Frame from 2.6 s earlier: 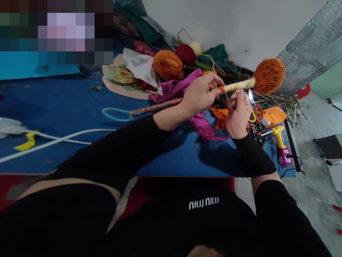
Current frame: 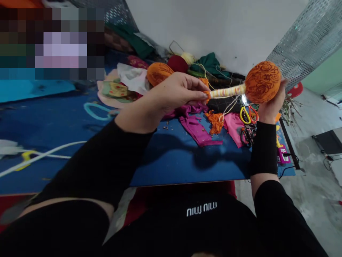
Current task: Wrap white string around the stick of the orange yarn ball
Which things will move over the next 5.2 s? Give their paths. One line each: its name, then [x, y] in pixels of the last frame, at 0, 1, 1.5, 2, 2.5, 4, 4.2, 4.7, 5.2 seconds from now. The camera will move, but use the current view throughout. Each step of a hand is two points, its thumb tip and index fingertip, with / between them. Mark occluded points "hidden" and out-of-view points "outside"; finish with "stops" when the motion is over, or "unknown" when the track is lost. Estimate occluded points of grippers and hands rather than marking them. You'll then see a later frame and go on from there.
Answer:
stick with orange ball head and blue loop: [208, 95] [214, 104] [214, 107] [209, 94] [211, 88] [207, 82] [209, 82] [208, 81] [208, 85]
white string: [230, 106] [229, 111] [227, 112] [226, 109] [227, 107] [221, 104] [219, 106] [217, 93] [219, 100]
left hand: [207, 97]/[210, 96] [219, 101]/[214, 108] [219, 107]/[213, 111] [206, 96]/[210, 93] [209, 89]/[212, 88] [206, 84]/[209, 81] [208, 84]/[210, 83] [208, 84]/[210, 82] [209, 94]/[211, 89]

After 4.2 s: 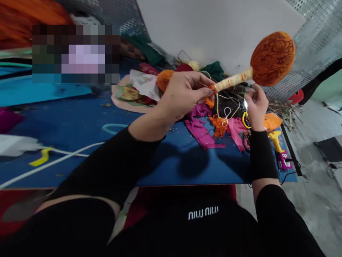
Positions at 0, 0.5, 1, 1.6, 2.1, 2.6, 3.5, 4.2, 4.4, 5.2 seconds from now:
stick with orange ball head and blue loop: [214, 89] [213, 88] [212, 92] [215, 97] [215, 105] [215, 105] [213, 92] [218, 98] [220, 99] [219, 102]
white string: [222, 111] [221, 99] [223, 105] [223, 102] [225, 97] [226, 97] [230, 108] [224, 108] [223, 107] [228, 102]
left hand: [213, 91]/[215, 90] [212, 91]/[214, 89] [213, 100]/[215, 95] [211, 102]/[215, 98] [211, 106]/[217, 102] [217, 105]/[219, 106] [213, 97]/[217, 93] [217, 102]/[220, 97] [218, 103]/[221, 97] [214, 106]/[217, 103]
right hand: [243, 93]/[247, 88] [220, 101]/[218, 112] [235, 102]/[228, 115] [231, 102]/[224, 111] [233, 96]/[227, 106] [232, 94]/[229, 107] [243, 94]/[244, 97] [231, 108]/[221, 117] [224, 109]/[220, 120] [236, 99]/[230, 110]

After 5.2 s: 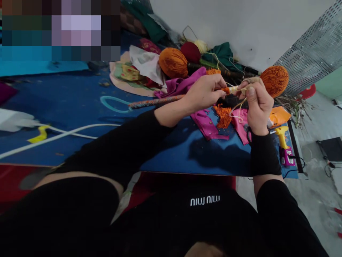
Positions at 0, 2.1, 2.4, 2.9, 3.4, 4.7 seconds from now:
stick with orange ball head and blue loop: [227, 91] [222, 85] [225, 84] [228, 91] [228, 91] [226, 97]
white string: [239, 90] hidden [231, 93] [235, 94] [234, 96] [237, 84]
left hand: [222, 95]/[225, 92] [219, 88]/[224, 87] [222, 88]/[227, 86] [224, 94]/[230, 89] [225, 94]/[228, 92] [225, 99]/[232, 94]

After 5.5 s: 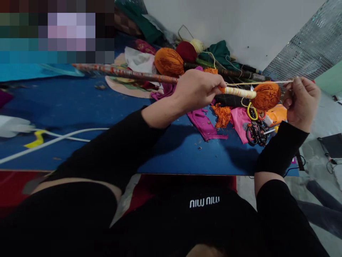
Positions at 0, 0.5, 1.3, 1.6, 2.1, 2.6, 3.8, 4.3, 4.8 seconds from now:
stick with orange ball head and blue loop: [222, 89] [226, 89] [228, 87] [228, 90] [225, 94] [226, 98] [220, 94] [223, 84] [226, 85]
white string: [256, 83] [246, 100] [234, 93] [235, 95] [238, 90] [233, 85] [256, 86] [225, 97] [232, 92]
left hand: [216, 90]/[223, 87] [224, 93]/[230, 90] [225, 89]/[228, 81] [225, 90]/[227, 81] [225, 97]/[228, 96] [221, 101]/[225, 95] [218, 98]/[222, 96] [223, 87]/[225, 85] [222, 91]/[228, 84]
right hand: [291, 77]/[287, 89] [262, 80]/[259, 82] [246, 92]/[227, 99] [244, 94]/[225, 101] [245, 85]/[236, 100] [241, 83]/[229, 94] [289, 76]/[286, 87] [235, 89]/[230, 86] [239, 89]/[226, 100]

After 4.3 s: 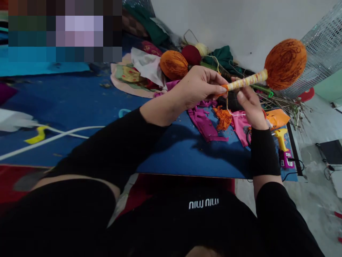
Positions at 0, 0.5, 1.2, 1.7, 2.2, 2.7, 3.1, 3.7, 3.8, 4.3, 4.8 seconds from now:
stick with orange ball head and blue loop: [226, 88] [228, 89] [227, 87] [231, 96] [231, 97] [229, 96] [229, 97] [225, 85] [226, 89] [225, 95] [226, 98]
white string: [228, 101] [235, 96] [235, 97] [238, 107] [234, 114] [234, 115] [233, 113] [231, 95] [233, 96] [240, 95] hidden
left hand: [226, 90]/[227, 88] [224, 94]/[231, 88] [223, 92]/[229, 88] [226, 102]/[236, 94] [230, 101]/[232, 95] [227, 101]/[223, 108] [228, 97]/[227, 105] [222, 89]/[226, 88] [223, 90]/[226, 89] [222, 95]/[226, 95] [223, 100]/[226, 99]
right hand: [238, 93]/[233, 90] [242, 94]/[228, 104] [257, 98]/[236, 98] [255, 84]/[240, 99] [241, 80]/[239, 102] [246, 81]/[241, 105] [242, 83]/[234, 99] [245, 87]/[238, 102] [241, 96]/[232, 107] [247, 84]/[244, 101] unknown

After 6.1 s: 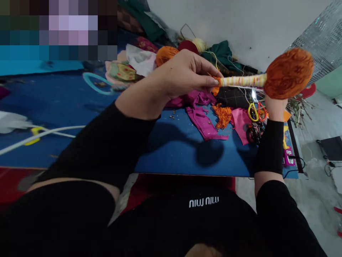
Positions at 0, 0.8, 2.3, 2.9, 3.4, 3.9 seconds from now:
stick with orange ball head and blue loop: [219, 82] hidden [226, 96] [224, 96] [221, 86] [223, 87]
white string: [244, 93] [233, 96] [236, 88] [233, 87] [248, 87] [239, 98]
right hand: [270, 83]/[272, 82] [240, 96]/[227, 104] [246, 83]/[241, 98] [242, 79]/[240, 94] [267, 88]/[267, 98] [265, 86]/[263, 86]

